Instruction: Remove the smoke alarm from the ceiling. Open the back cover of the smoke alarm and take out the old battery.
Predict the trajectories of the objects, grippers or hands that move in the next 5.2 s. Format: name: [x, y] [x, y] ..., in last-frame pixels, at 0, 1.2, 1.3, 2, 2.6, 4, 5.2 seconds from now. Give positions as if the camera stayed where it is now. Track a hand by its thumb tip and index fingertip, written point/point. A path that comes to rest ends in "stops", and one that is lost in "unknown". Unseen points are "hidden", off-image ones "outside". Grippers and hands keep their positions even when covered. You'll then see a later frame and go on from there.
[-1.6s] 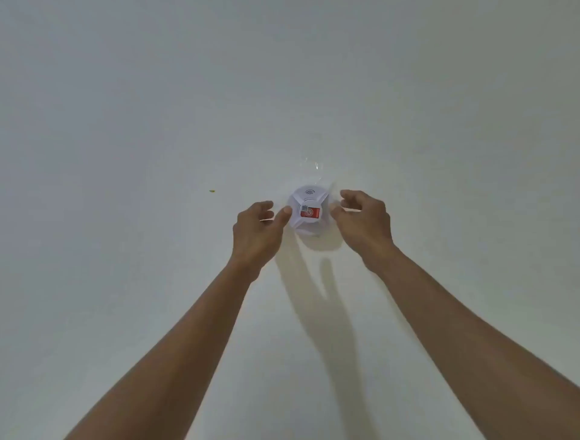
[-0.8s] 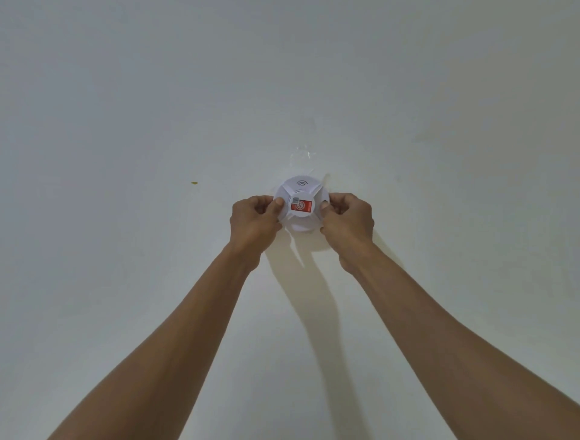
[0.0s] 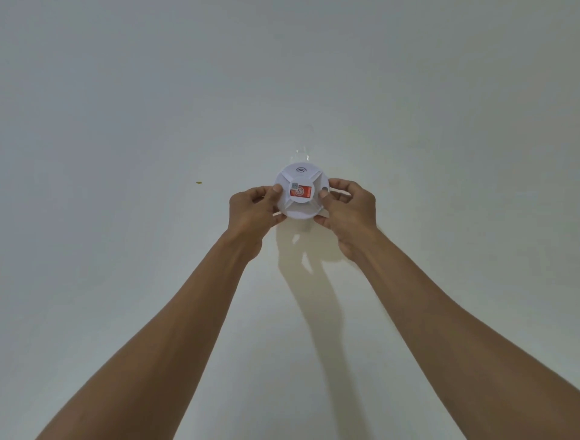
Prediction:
round white smoke alarm: [302, 191] outside outside outside outside outside outside
left hand: [277, 189]/[281, 196] outside outside outside outside outside outside
right hand: [322, 190]/[327, 184] outside outside outside outside outside outside

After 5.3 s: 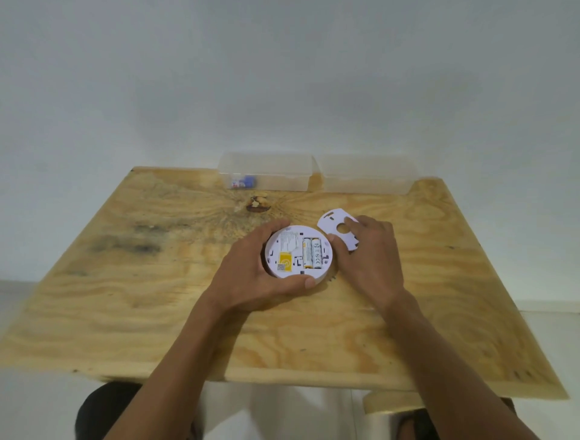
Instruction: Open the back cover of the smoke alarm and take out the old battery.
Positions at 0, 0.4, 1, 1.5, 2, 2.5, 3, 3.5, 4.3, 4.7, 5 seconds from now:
white AA battery: [307, 253] [307, 253] [306, 254] [306, 253] [309, 235] [312, 213] [333, 233] [338, 231] [340, 237] [349, 242] hidden
white AA battery: [316, 253] [316, 253] [316, 253] [316, 253] [316, 253] [316, 253] [316, 253] [316, 253] [318, 251] [342, 235] hidden
right hand: [335, 236]/[345, 223] [334, 233]/[348, 219] [306, 254]/[300, 247] [334, 279]/[312, 255] [306, 254]/[302, 249] [311, 209]/[296, 198] [316, 231]/[316, 241] [316, 220]/[319, 230] [315, 223]/[309, 230] [341, 205]/[327, 213] [350, 192]/[350, 224]

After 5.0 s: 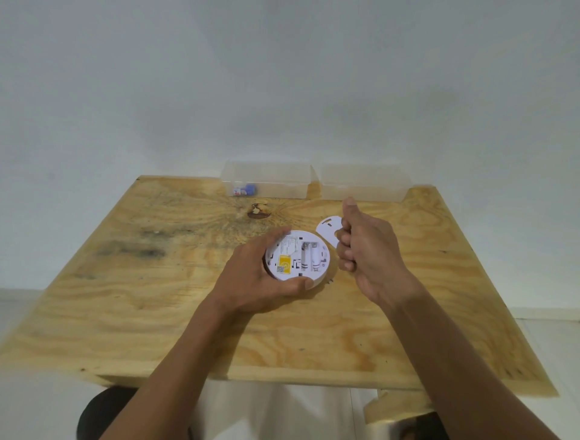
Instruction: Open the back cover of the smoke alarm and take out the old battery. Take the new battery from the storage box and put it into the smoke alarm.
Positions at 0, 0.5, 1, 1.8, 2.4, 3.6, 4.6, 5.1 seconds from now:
white AA battery: hidden hidden hidden hidden [363, 168] [368, 197] stops
clear plastic lidded box: [362, 182] [362, 182] [367, 182] [370, 178] [374, 179] [370, 180] stops
left hand: [310, 282]/[289, 228] [331, 196]/[312, 169] [340, 192]/[335, 164] [343, 190]/[336, 164] [330, 199]/[336, 140] [322, 214]/[337, 182] [282, 203]/[286, 175] [241, 193]/[236, 169]
right hand: [346, 198]/[346, 229] [387, 184]/[390, 201] [400, 180]/[384, 194] [349, 176]/[341, 192] [367, 172]/[353, 166] [388, 181]/[389, 166] [318, 185]/[318, 178] [289, 180]/[289, 190]

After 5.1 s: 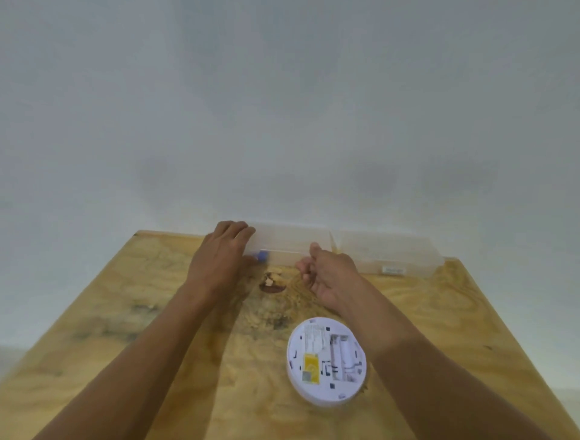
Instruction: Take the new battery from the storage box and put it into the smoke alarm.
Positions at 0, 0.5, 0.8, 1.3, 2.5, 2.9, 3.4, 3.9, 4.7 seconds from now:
blue AA battery: [261, 256] [261, 256] [261, 256] [261, 256] hidden hidden hidden hidden [384, 319]
left hand: [253, 258]/[250, 231] [256, 254]/[249, 224] [254, 251]/[251, 219] [258, 252]/[240, 192] [255, 256]/[241, 204] [256, 258]/[247, 227] [253, 253]/[250, 242] [255, 249]/[252, 238] [298, 287]/[280, 266]
right hand: [309, 248]/[307, 257] [286, 245]/[278, 258] [261, 241]/[253, 254] [258, 222]/[259, 236] [302, 229]/[310, 212] [303, 252]/[307, 231] [310, 248]/[311, 241] [329, 238]/[333, 259] [389, 316]/[384, 308]

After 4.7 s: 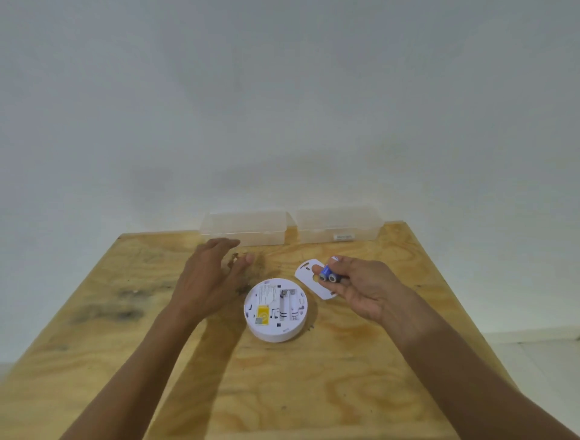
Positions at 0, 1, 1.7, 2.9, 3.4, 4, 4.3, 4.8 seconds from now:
blue AA battery: [332, 277] [284, 305] [283, 299] [283, 305] stops
blue AA battery: [326, 272] hidden hidden [309, 284] [290, 301] [293, 309] [292, 298] [294, 297]
left hand: [250, 255]/[237, 242] [279, 337]/[271, 282] [282, 337]/[274, 283] [281, 335]/[273, 287] [280, 334]/[279, 294] [283, 336]/[273, 280] [286, 336]/[277, 285] [284, 335]/[272, 283]
right hand: [327, 268]/[324, 263] [283, 310]/[281, 301] [275, 309]/[281, 306] [296, 267]/[305, 263] [277, 273]/[288, 275] [288, 293]/[293, 299] [288, 297]/[292, 305] [287, 303]/[289, 307]

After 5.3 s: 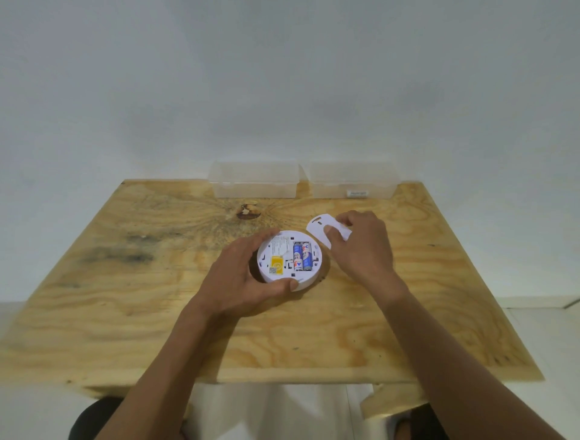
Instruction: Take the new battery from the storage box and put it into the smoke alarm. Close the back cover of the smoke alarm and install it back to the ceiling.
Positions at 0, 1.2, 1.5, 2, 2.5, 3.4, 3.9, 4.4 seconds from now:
white back cover plate: [329, 230] [298, 246] [295, 249] [286, 253] stops
left hand: [296, 281]/[284, 231] [300, 283]/[296, 235] [300, 285]/[289, 235] [298, 288]/[288, 238] [300, 287]/[289, 234] [300, 286]/[290, 236] stops
right hand: [328, 224]/[336, 216] [297, 243]/[299, 227] [294, 273]/[294, 225] [287, 271]/[280, 237] [287, 267]/[277, 242] [290, 269]/[287, 232] [288, 267]/[269, 248] [289, 266]/[270, 252]

